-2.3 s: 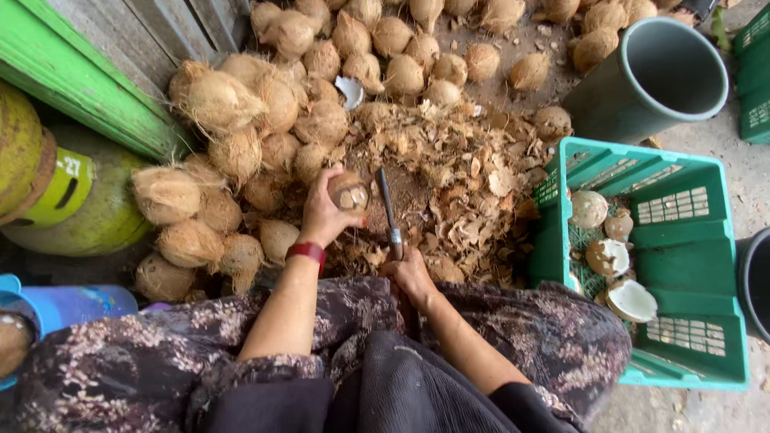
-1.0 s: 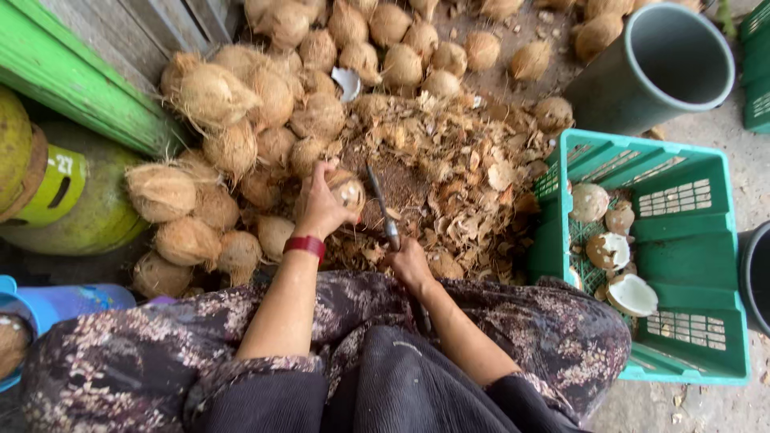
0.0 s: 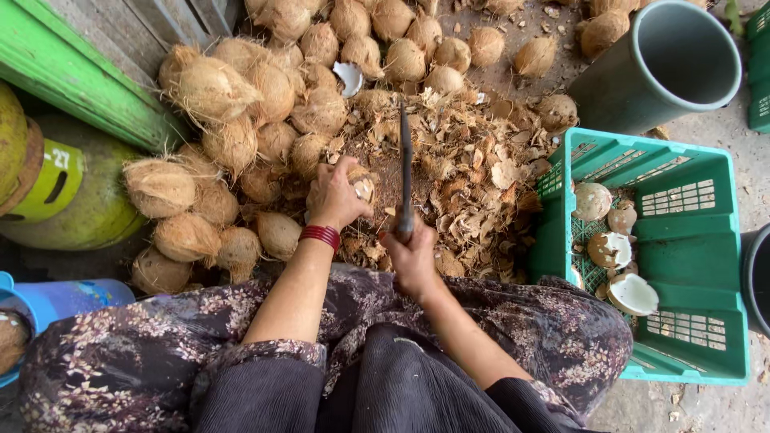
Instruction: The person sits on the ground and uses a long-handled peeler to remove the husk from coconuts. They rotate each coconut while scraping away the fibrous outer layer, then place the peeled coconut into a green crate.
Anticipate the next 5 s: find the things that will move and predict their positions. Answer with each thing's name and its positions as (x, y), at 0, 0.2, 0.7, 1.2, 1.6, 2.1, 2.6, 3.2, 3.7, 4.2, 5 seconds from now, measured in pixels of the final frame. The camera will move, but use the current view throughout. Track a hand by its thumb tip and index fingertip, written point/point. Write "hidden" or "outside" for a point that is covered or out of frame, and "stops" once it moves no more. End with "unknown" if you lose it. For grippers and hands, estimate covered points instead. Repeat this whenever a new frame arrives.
long-handled metal blade: (405, 198) (385, 210) (387, 210) (382, 208) (392, 206) (400, 190) (388, 214) (385, 208) (388, 199) (394, 199) (390, 217)
right hand: (386, 240)/(390, 238) (383, 251)/(382, 246) (380, 253)/(384, 247) (372, 260)/(378, 258) (379, 245)/(384, 245) (385, 242)/(392, 241) (385, 263)/(389, 257) (379, 257)/(384, 253) (382, 251)/(386, 247) (387, 246)/(394, 241) (378, 258)/(382, 254)

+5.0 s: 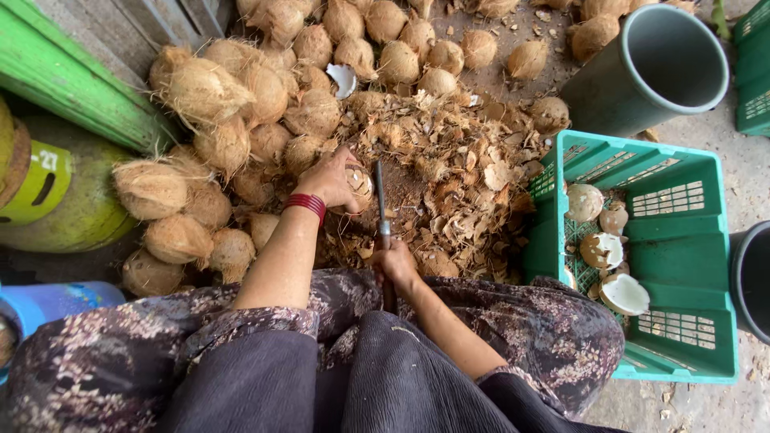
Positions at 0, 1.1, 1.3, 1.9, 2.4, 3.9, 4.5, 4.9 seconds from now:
long-handled metal blade: (383, 216) (388, 209) (387, 199) (382, 217) (380, 212) (392, 202) (393, 201) (388, 216)
right hand: (370, 257)/(375, 253) (377, 257)/(378, 251) (381, 246)/(381, 243) (375, 248)/(380, 242) (379, 256)/(378, 245) (378, 245)/(383, 244) (375, 250)/(379, 247) (377, 253)/(381, 248)

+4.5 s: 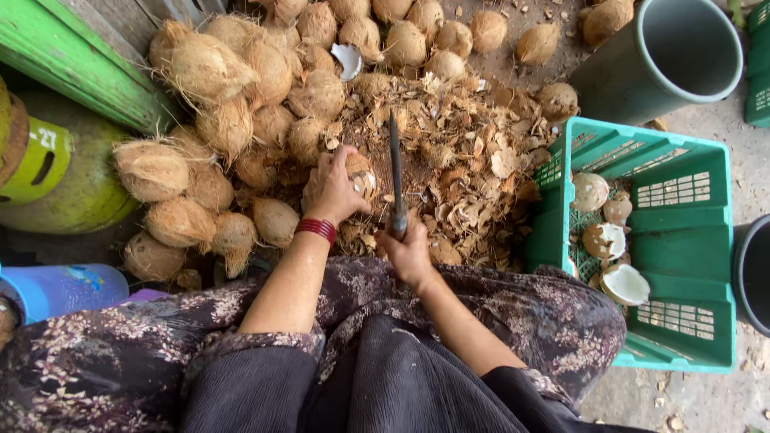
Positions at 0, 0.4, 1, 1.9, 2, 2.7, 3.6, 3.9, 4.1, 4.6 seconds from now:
long-handled metal blade: (398, 196) (392, 211) (389, 209) (406, 197) (389, 205) (389, 202) (396, 190) (397, 196) (403, 189) (404, 188)
left hand: (370, 212)/(353, 156) (365, 211)/(344, 156) (368, 213)/(352, 155) (368, 210)/(358, 156) (367, 208)/(356, 154) (368, 207)/(353, 147) (368, 201)/(364, 146) (365, 205)/(365, 145) (366, 204)/(368, 149) (365, 200)/(365, 143)
right hand: (379, 245)/(383, 242) (380, 248)/(384, 243) (376, 251)/(383, 249) (385, 236)/(391, 234) (377, 246)/(383, 240) (381, 242)/(383, 238) (390, 232)/(394, 231) stops

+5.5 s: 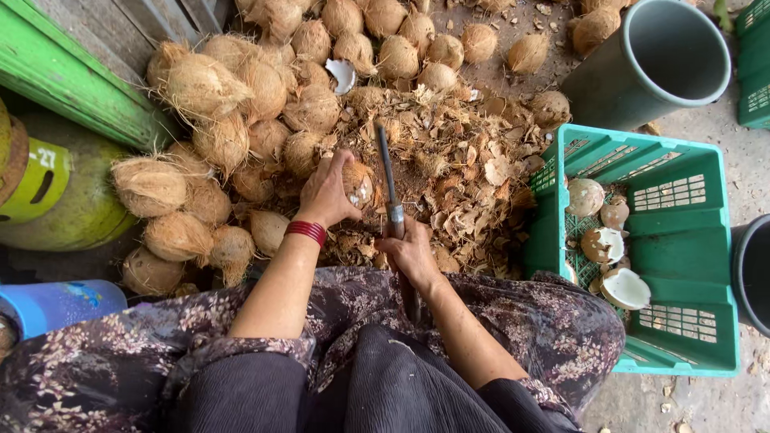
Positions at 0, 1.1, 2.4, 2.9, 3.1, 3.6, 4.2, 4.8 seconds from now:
long-handled metal blade: (393, 200) (397, 195) (385, 197) (382, 210) (384, 204) (381, 201) (393, 209) (393, 211)
left hand: (362, 214)/(349, 162) (356, 213)/(346, 156) (357, 213)/(344, 167) (368, 201)/(327, 162) (374, 204)/(338, 155) (365, 209)/(343, 158) stops

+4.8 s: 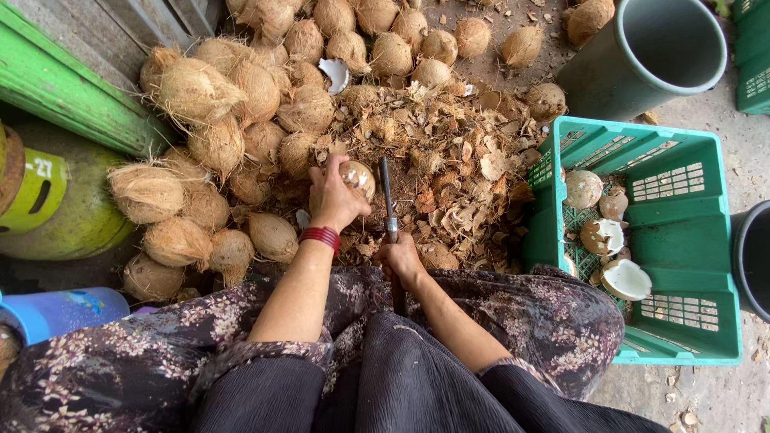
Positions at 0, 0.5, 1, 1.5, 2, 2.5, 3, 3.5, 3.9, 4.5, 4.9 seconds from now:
partly shelled coconut: (354, 182) (357, 186) (354, 187) (355, 183) (359, 181) (361, 188) (350, 187) (357, 188) (366, 192) (357, 190) (353, 186)
long-handled metal blade: (390, 213) (389, 209) (389, 209) (390, 208) (388, 205) (391, 202) (397, 198) (387, 197) (450, 189) (405, 186) (392, 216)
left hand: (368, 213)/(343, 161) (358, 218)/(358, 163) (370, 218)/(351, 164) (366, 213)/(355, 157) (371, 206)/(353, 156) (366, 199)/(355, 154) (361, 213)/(344, 168) (379, 211)/(346, 166) (375, 217)/(365, 171) (366, 216)/(355, 169) (361, 218)/(349, 167)
right hand: (375, 254)/(377, 248) (379, 251)/(381, 247) (380, 258)/(385, 252) (380, 253)/(383, 250) (379, 234)/(387, 230) (383, 246)/(384, 239) (375, 246)/(383, 241) (380, 247)/(385, 244) (405, 228)/(407, 230) (386, 230)/(394, 229) (376, 262)/(380, 256)

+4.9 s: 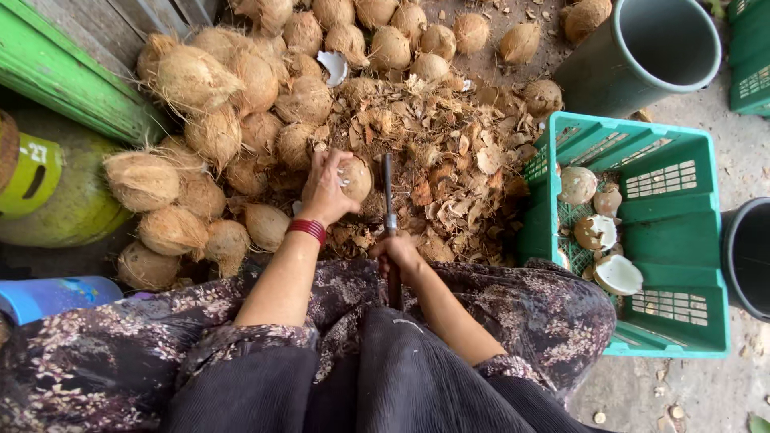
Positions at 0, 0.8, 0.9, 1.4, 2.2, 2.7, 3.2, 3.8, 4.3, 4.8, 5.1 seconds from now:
long-handled metal blade: (390, 209) (403, 181) (408, 192) (376, 208) (381, 200) (379, 206) (413, 195) (391, 197) (379, 210) stops
left hand: (360, 211)/(348, 160) (363, 209)/(348, 160) (363, 210)/(348, 161) (368, 198)/(334, 150) (361, 211)/(348, 163) (357, 204)/(344, 156) (355, 206)/(333, 156) (370, 201)/(351, 158) (358, 209)/(341, 155) (353, 215)/(349, 161) (353, 207)/(343, 153)
right hand: (374, 255)/(378, 249) (381, 226)/(389, 225) (381, 230)/(381, 231) (374, 252)/(377, 245) (371, 244)/(375, 242) (371, 241)/(376, 237) (395, 236)/(401, 231) (383, 235)/(383, 234) (376, 255)/(380, 248) (378, 245)/(380, 239) (377, 250)/(384, 243)

